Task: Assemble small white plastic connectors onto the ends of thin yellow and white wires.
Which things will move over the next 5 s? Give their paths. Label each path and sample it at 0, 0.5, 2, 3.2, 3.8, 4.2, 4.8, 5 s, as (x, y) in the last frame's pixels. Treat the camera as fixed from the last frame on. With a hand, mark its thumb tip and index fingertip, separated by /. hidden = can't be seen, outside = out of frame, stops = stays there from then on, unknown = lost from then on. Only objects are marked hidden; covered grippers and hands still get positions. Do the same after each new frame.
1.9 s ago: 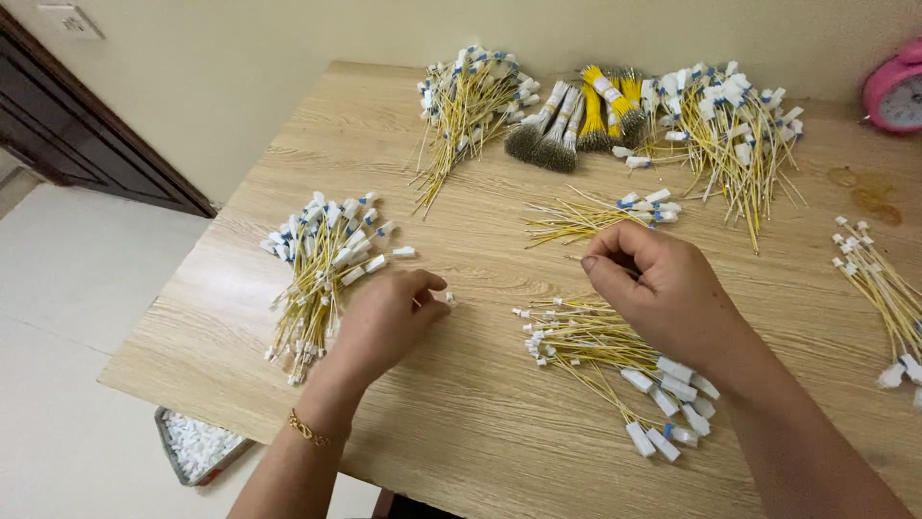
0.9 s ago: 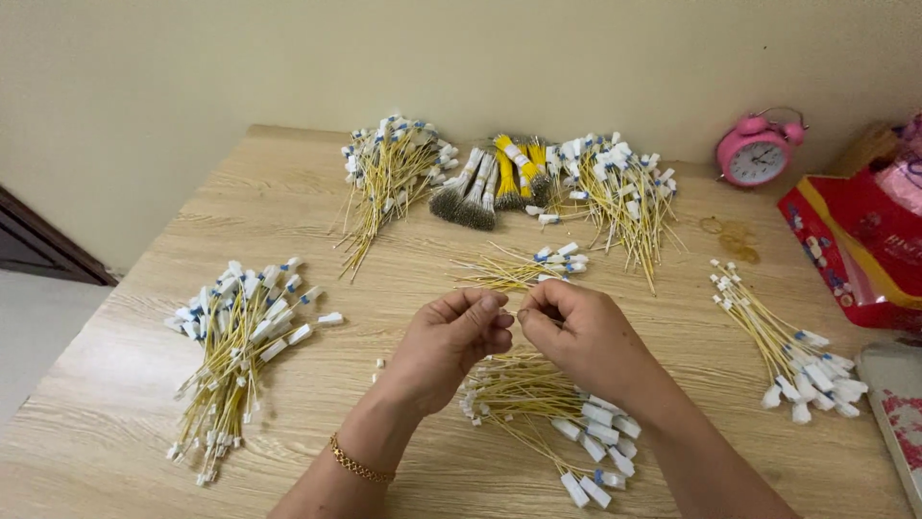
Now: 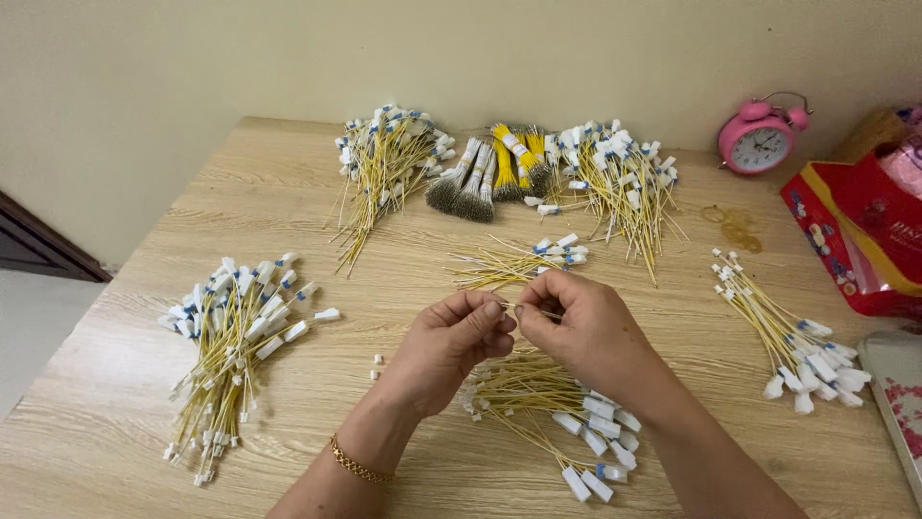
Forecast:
yellow and white wire pair with white plug: (545, 313) (546, 316) (540, 322) (584, 309) (612, 380) hidden hidden hidden
left hand: (491, 302)/(499, 306) (481, 295)/(494, 296) (497, 308)/(504, 314) (526, 317)/(516, 277) (483, 328)/(488, 331) (496, 304)/(509, 308) (497, 311)/(500, 309) (495, 310)/(501, 308)
right hand: (522, 319)/(523, 321) (525, 323)/(529, 325) (517, 333)/(525, 334) (557, 293)/(564, 290) (602, 318)/(609, 302) (528, 319)/(522, 314) stops

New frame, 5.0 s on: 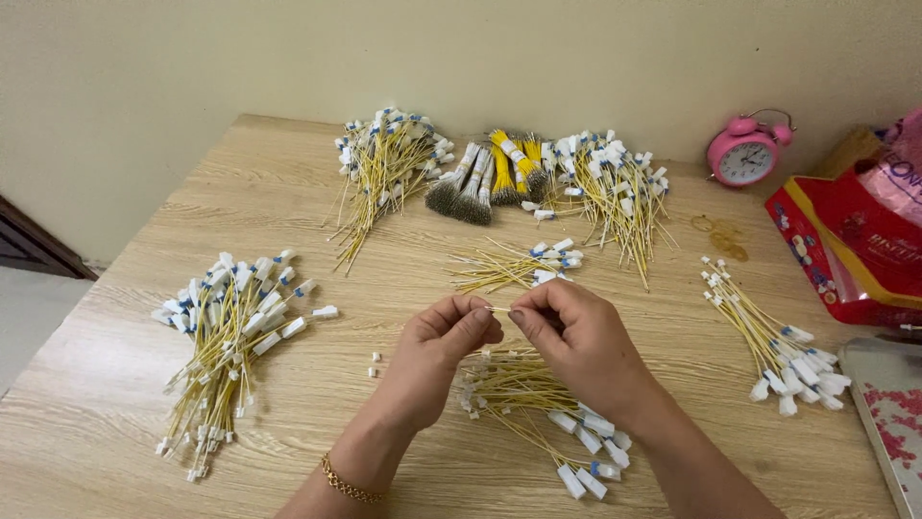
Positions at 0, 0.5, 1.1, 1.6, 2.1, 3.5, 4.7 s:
yellow and white wire pair with white plug: (521, 311) (524, 314) (526, 326) (518, 322) (528, 324) (535, 323) (530, 334)
small white plastic connector: (376, 356) (376, 356) (376, 356) (376, 356) hidden (497, 321) (493, 328)
left hand: (486, 311)/(492, 309) (483, 315)/(491, 325) (486, 315)/(488, 316) (359, 334)/(360, 312) (370, 360)/(367, 358) (491, 330)/(497, 311) (488, 334)/(491, 322)
right hand: (517, 317)/(514, 320) (516, 321)/(513, 323) (509, 335)/(508, 331) (511, 332)/(510, 330) (508, 336)/(504, 335) (514, 332)/(519, 335) (512, 341)/(516, 348)

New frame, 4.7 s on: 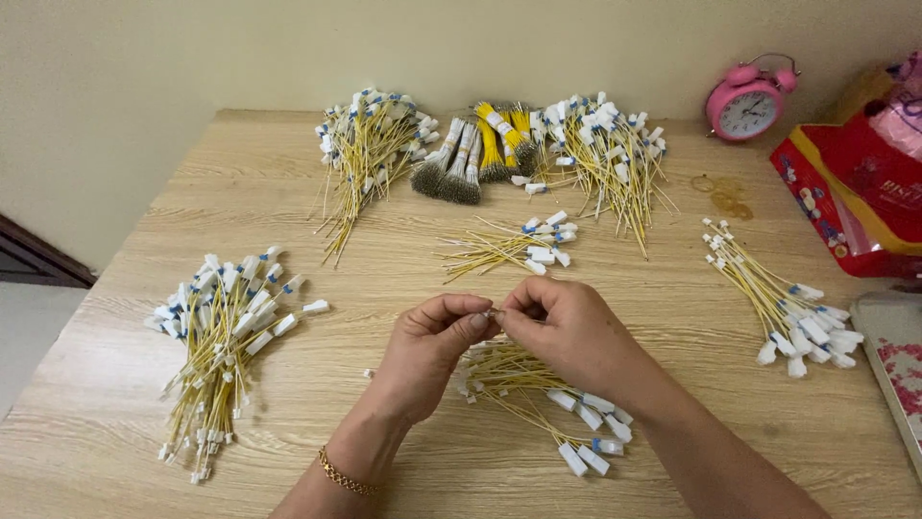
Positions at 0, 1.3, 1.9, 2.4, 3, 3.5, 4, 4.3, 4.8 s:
yellow and white wire pair with white plug: (524, 316) (550, 318) hidden hidden hidden hidden hidden hidden hidden
yellow and white wire pair with white plug: hidden hidden (506, 318) (479, 325) (480, 323) (483, 331) (470, 343) (495, 338) (502, 328)
small white plastic connector: (488, 311) (523, 313) hidden hidden hidden hidden hidden hidden hidden
left hand: (482, 317)/(485, 305) (517, 313)/(514, 304) (457, 335)/(463, 337) (452, 341)/(466, 325) (447, 330)/(456, 322) (449, 336)/(455, 325) (423, 347)/(435, 346) (339, 386)/(341, 362) (415, 348)/(421, 337)
right hand: (505, 324)/(511, 331) (544, 332)/(531, 332) (559, 302)/(540, 279) (479, 332)/(477, 336) (480, 335)/(477, 339) (480, 338)/(476, 348) (465, 354)/(464, 351) (482, 349)/(478, 347) (491, 344)/(486, 346)

